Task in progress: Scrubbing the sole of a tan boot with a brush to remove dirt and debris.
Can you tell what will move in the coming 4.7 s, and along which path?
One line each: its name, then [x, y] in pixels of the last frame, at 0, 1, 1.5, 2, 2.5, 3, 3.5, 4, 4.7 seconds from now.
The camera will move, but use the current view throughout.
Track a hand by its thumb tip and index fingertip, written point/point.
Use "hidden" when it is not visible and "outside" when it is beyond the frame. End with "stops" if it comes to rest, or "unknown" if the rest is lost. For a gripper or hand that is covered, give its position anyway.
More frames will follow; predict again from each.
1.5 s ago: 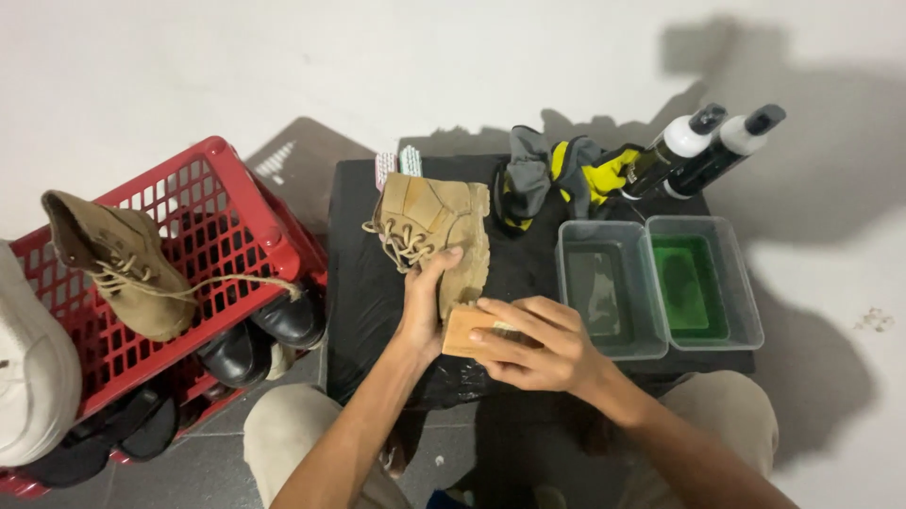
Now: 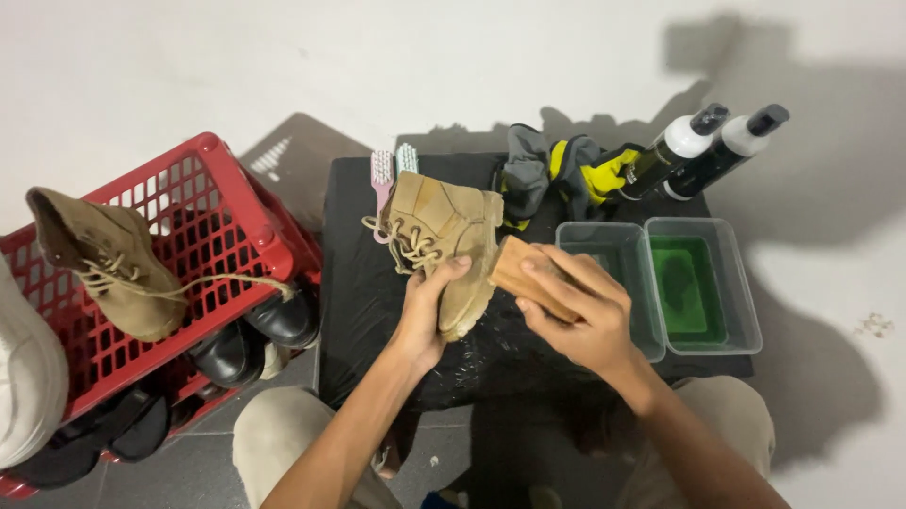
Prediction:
tan lace-up boot: [450, 243] [459, 246] [464, 251] [474, 260] [474, 254] [469, 251] [455, 262] [462, 257] [462, 255]
wooden scrub brush: [535, 280] [535, 297] [549, 269] [547, 290] [550, 296] [541, 323] [526, 328] [509, 336] [530, 303]
left hand: [471, 248]/[460, 250] [482, 259]/[469, 263] [486, 261]/[474, 262] [496, 269]/[480, 273] [499, 263]/[485, 266] [493, 258]/[460, 261] [469, 277]/[452, 268] [468, 276]/[459, 273] [480, 273]/[463, 266]
right hand: [524, 291]/[521, 266] [520, 318]/[522, 277] [533, 280]/[540, 240] [533, 307]/[536, 262] [536, 318]/[538, 278] [526, 341]/[531, 301] [512, 340]/[513, 307] [495, 352]/[495, 317] [517, 317]/[525, 285]

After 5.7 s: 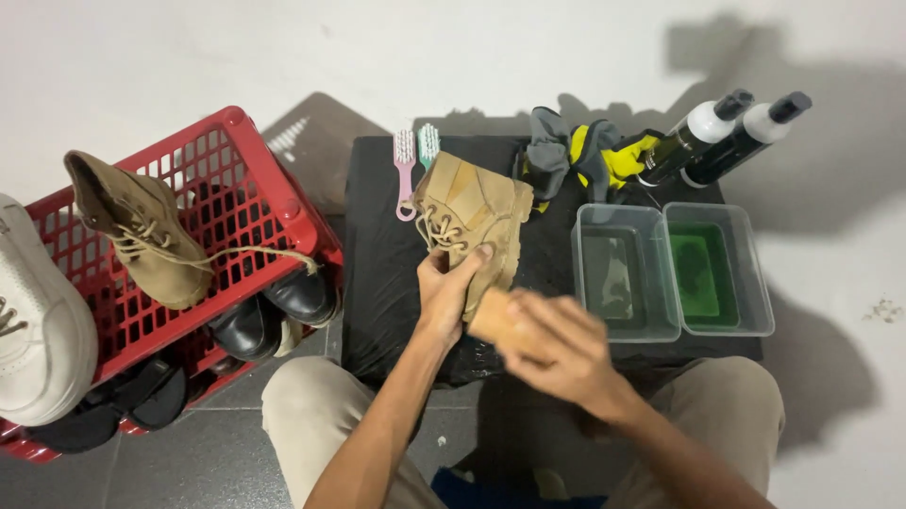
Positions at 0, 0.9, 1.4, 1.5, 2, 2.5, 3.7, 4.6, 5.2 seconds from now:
tan lace-up boot: [476, 229] [493, 229] [499, 232] [505, 232] [490, 231] [484, 226] [503, 231] [510, 244] [497, 241]
wooden scrub brush: [512, 327] [573, 239] [576, 232] [591, 215] [560, 269] [540, 297] [573, 260] [601, 222] [572, 247]
left hand: [500, 246]/[479, 245] [510, 251]/[489, 246] [516, 254]/[493, 248] [523, 257]/[501, 248] [504, 249]/[487, 249] [502, 243]/[483, 245] [520, 252]/[498, 247] [529, 262]/[500, 255] [518, 252]/[487, 249]
right hand: [504, 337]/[508, 310] [553, 255]/[562, 217] [561, 247]/[573, 215] [579, 224]/[594, 193] [547, 287]/[554, 250] [527, 312]/[531, 283] [559, 275]/[566, 240] [582, 236]/[604, 202] [549, 260]/[561, 224]

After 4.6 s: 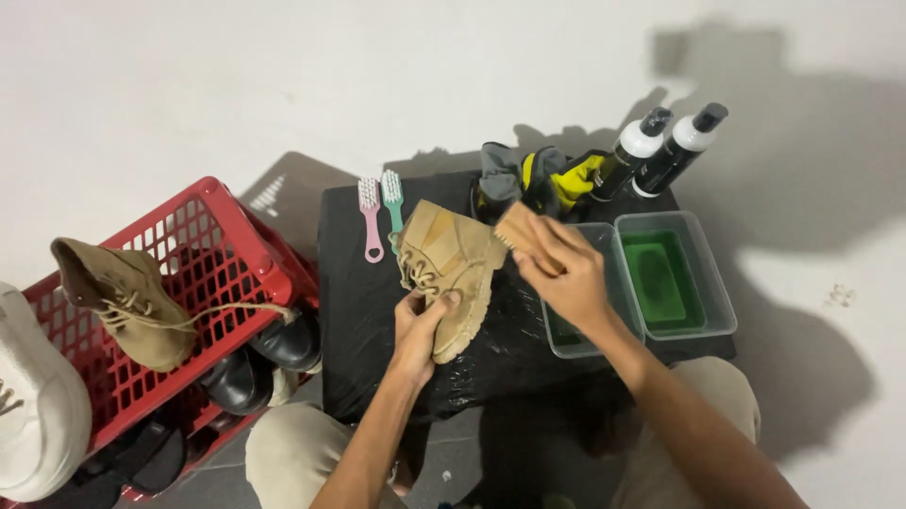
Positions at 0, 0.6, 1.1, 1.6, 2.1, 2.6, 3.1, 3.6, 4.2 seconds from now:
tan lace-up boot: [453, 271] [440, 270] [444, 263] [447, 257] [453, 260] [451, 261] [443, 257] [441, 255] [451, 263]
wooden scrub brush: [531, 240] [509, 266] [508, 267] [507, 254] [523, 227] [518, 228] [509, 265] [516, 235] [522, 238]
right hand: [518, 254]/[528, 222] [492, 281]/[493, 247] [496, 283]/[497, 249] [497, 271]/[497, 238] [515, 241]/[522, 205] [511, 238]/[519, 205] [495, 280]/[499, 246] [507, 247]/[517, 210] [516, 249]/[525, 215]

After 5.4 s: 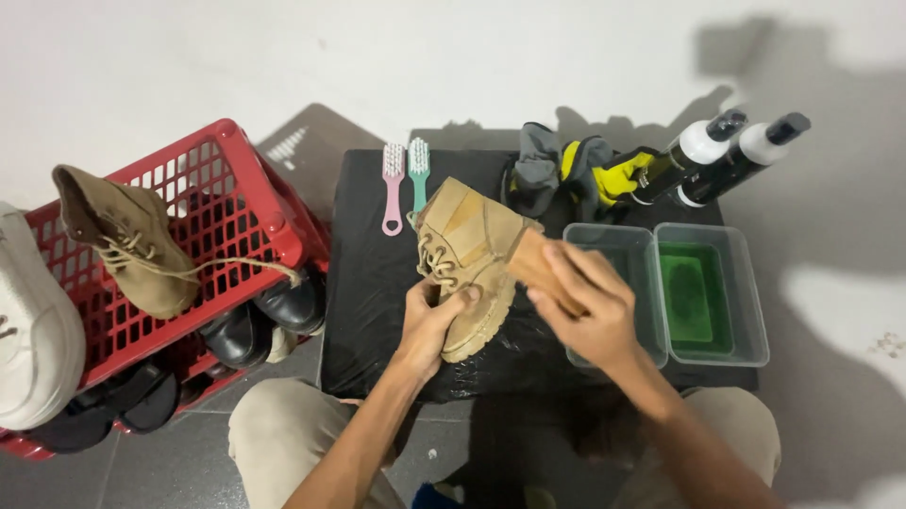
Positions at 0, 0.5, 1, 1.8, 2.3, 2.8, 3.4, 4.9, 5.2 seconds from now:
tan lace-up boot: [476, 262] [472, 267] [484, 278] [495, 295] [490, 282] [481, 286] [488, 293] [503, 299] [496, 298]
wooden scrub brush: [548, 271] [536, 305] [553, 276] [519, 306] [531, 218] [502, 274] [526, 251] [555, 232] [551, 236]
left hand: [491, 286]/[478, 277] [482, 288]/[472, 283] [471, 282]/[494, 274] [471, 289]/[464, 240] [462, 293]/[464, 237] [453, 290]/[490, 279] [468, 300]/[499, 284] [479, 313]/[492, 257] [467, 312]/[502, 281]
right hand: [534, 287]/[544, 251] [518, 316]/[527, 278] [545, 292]/[566, 245] [504, 321]/[505, 289] [518, 228]/[513, 186] [481, 282]/[476, 259] [503, 257]/[500, 236] [527, 241]/[546, 206] [523, 246]/[539, 212]

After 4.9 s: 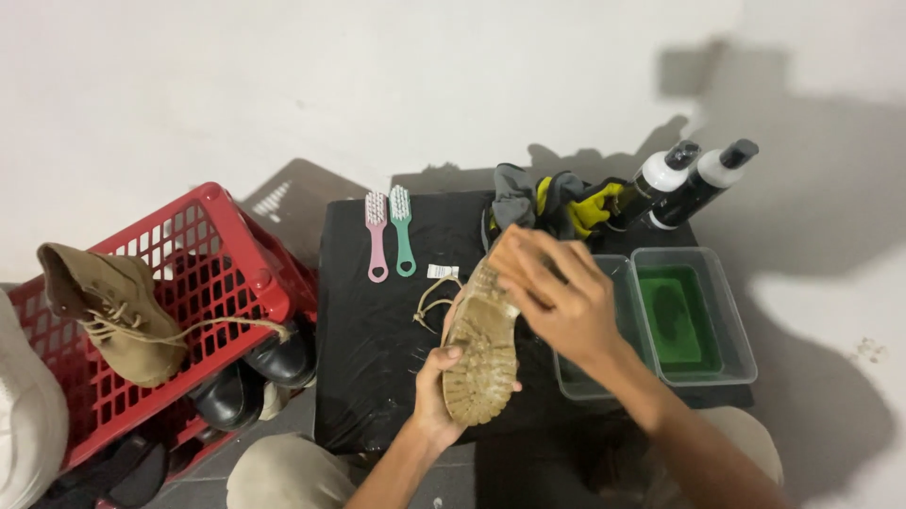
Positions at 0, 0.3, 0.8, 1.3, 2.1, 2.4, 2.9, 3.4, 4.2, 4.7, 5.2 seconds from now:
wooden scrub brush: [527, 266] [523, 270] [523, 261] [517, 271] [517, 284] [506, 286] [506, 288] [522, 275] [530, 268] [521, 282] [510, 300]
left hand: [461, 350]/[472, 293] [451, 349]/[483, 315] [455, 343]/[487, 319] [453, 346]/[475, 310] [461, 348]/[468, 295] [464, 346]/[467, 295] [466, 350]/[469, 292] [469, 356]/[464, 285] [473, 356]/[466, 287] [472, 365]/[467, 295] [472, 368]/[470, 296]
right hand: [503, 276]/[514, 243] [498, 281]/[508, 249] [503, 269]/[509, 238] [498, 279]/[501, 246] [498, 299]/[497, 265] [483, 303]/[484, 270] [487, 299]/[488, 275] [498, 284]/[512, 259] [512, 272]/[519, 250] [496, 291]/[509, 262] [488, 312]/[497, 284]

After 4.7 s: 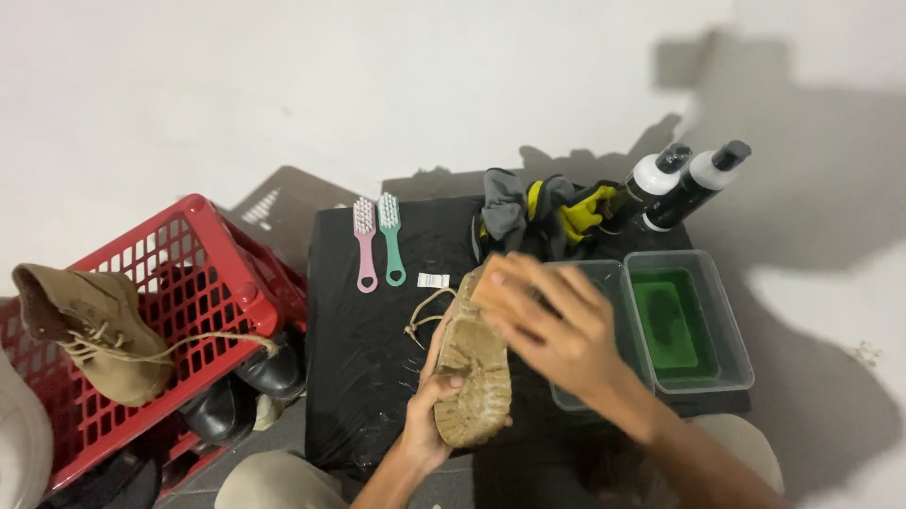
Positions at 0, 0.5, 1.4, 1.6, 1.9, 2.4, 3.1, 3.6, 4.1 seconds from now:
tan lace-up boot: [473, 355] [474, 358] [477, 355] [475, 357] [476, 355] [491, 348] [486, 351] [475, 354] [466, 360]
wooden scrub brush: [512, 296] [501, 315] [524, 288] [530, 276] [515, 291] [535, 261] [516, 285] [511, 279] [495, 310]
left hand: [463, 382]/[459, 307] [463, 385]/[461, 308] [467, 381]/[464, 302] [465, 383]/[465, 303] [465, 378]/[463, 306] [482, 367]/[479, 308] [474, 369]/[475, 313] [461, 372]/[465, 309] [454, 380]/[462, 322]
right hand: [487, 305]/[499, 276] [479, 326]/[487, 299] [501, 294]/[507, 268] [511, 282]/[520, 255] [493, 298]/[497, 275] [514, 266]/[523, 236] [497, 292]/[496, 268] [503, 291]/[498, 257] [480, 321]/[477, 298]

